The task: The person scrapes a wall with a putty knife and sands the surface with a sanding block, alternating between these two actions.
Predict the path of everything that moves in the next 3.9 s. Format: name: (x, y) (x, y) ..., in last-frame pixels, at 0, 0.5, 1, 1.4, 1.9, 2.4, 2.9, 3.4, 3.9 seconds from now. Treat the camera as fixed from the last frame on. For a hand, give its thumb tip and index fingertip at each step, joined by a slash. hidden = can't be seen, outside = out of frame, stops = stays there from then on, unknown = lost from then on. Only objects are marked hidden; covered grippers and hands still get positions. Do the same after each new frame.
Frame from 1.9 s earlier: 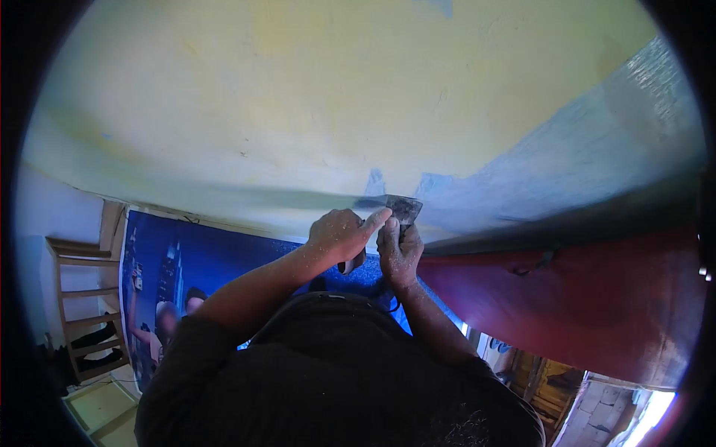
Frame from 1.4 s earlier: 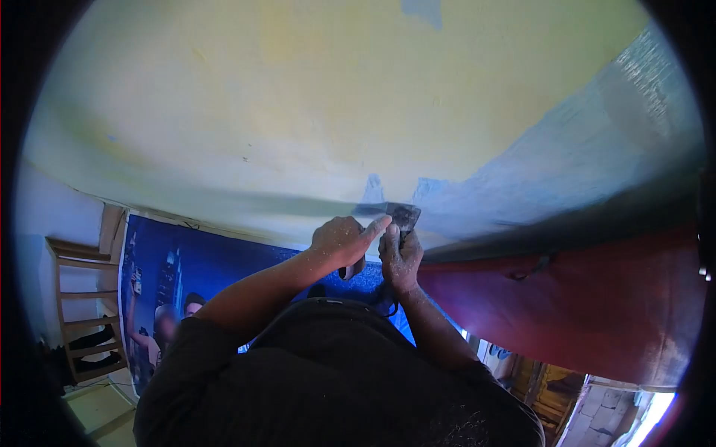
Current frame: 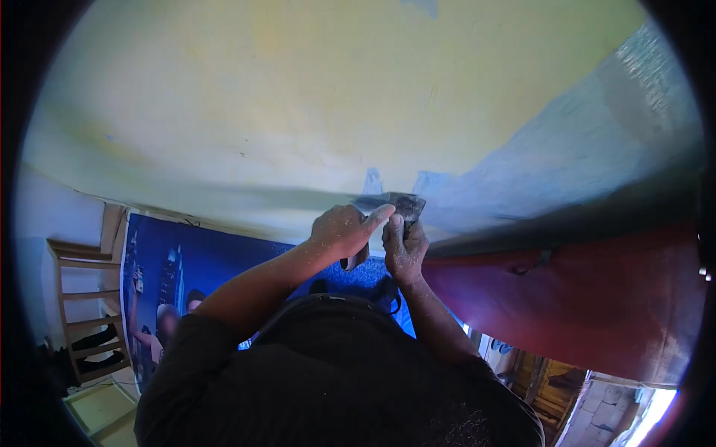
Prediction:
left hand: (387, 216)/(358, 239) (380, 214)/(366, 225) (388, 210)/(358, 242) (381, 213)/(362, 231) (364, 226)/(379, 205) (381, 216)/(357, 231) (389, 210)/(355, 238) stops

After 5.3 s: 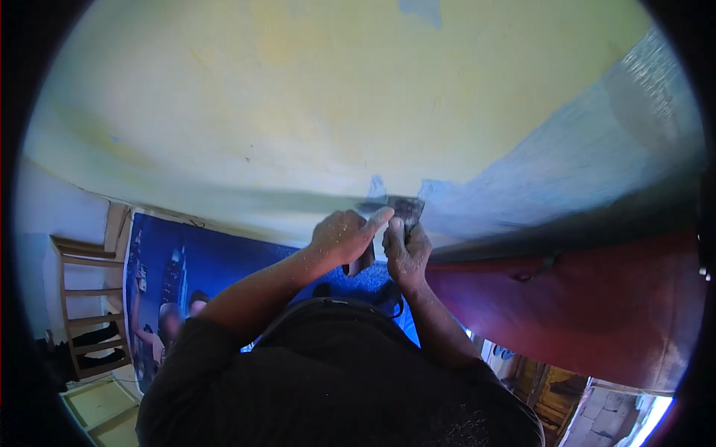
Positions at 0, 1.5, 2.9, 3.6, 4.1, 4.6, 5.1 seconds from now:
left hand: (388, 216)/(360, 243) (377, 222)/(367, 222) (388, 220)/(375, 236) (398, 219)/(369, 248) (401, 211)/(366, 253) (400, 215)/(378, 245) (380, 229)/(389, 216)
right hand: (394, 220)/(389, 225) (395, 220)/(389, 227) (400, 221)/(399, 214) (404, 221)/(401, 214) (406, 218)/(402, 214) (408, 218)/(406, 215) (407, 218)/(406, 220)

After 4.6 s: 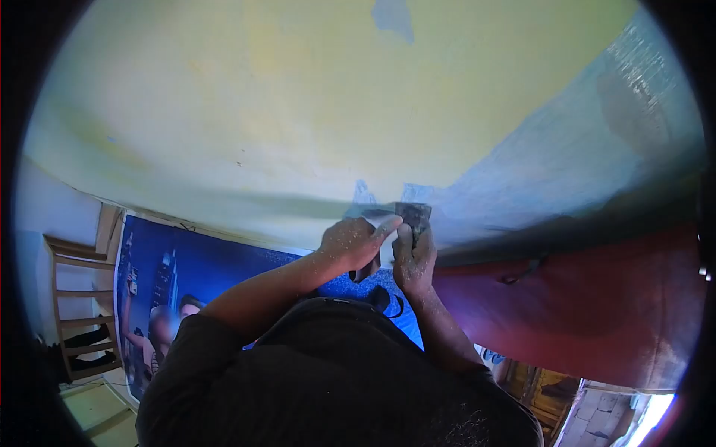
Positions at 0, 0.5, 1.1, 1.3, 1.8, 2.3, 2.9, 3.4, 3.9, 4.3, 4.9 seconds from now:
metal putty knife: (413, 219) (413, 219) (415, 215) (415, 215) (417, 214) (418, 212) (418, 209) (419, 210) (428, 235) (448, 244) (448, 242)
brown sanding block: (366, 267) (366, 267) (368, 266) (371, 266) (368, 264) (374, 265) (376, 266) (374, 266) (366, 247) (395, 215) (385, 206)
left hand: (397, 224)/(374, 252) (376, 237)/(385, 225) (392, 221)/(375, 248) (386, 226)/(384, 228) (393, 219)/(377, 242) (392, 223)/(383, 234) (393, 220)/(380, 231) (400, 216)/(385, 230) (367, 249)/(361, 236) (383, 229)/(403, 224) (389, 218)/(404, 203)
right hand: (404, 227)/(402, 224) (404, 227)/(402, 228) (406, 225)/(405, 218) (406, 225)/(406, 219) (407, 224)/(403, 218) (409, 223)/(406, 218) (408, 221)/(405, 213) (409, 217)/(404, 219) (422, 242)/(422, 251) (441, 255)/(440, 262) (443, 253)/(444, 265)

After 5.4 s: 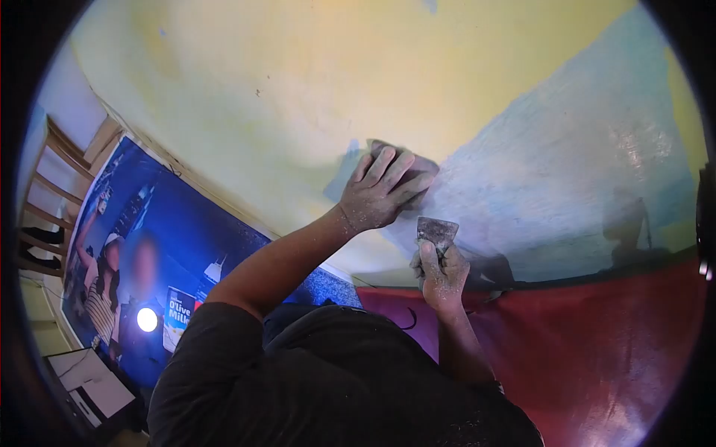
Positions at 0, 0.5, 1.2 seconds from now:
brown sanding block: (401, 173) (382, 185) (340, 166)
left hand: (408, 191)/(422, 178) (379, 201)/(403, 193) (358, 175)/(359, 156)

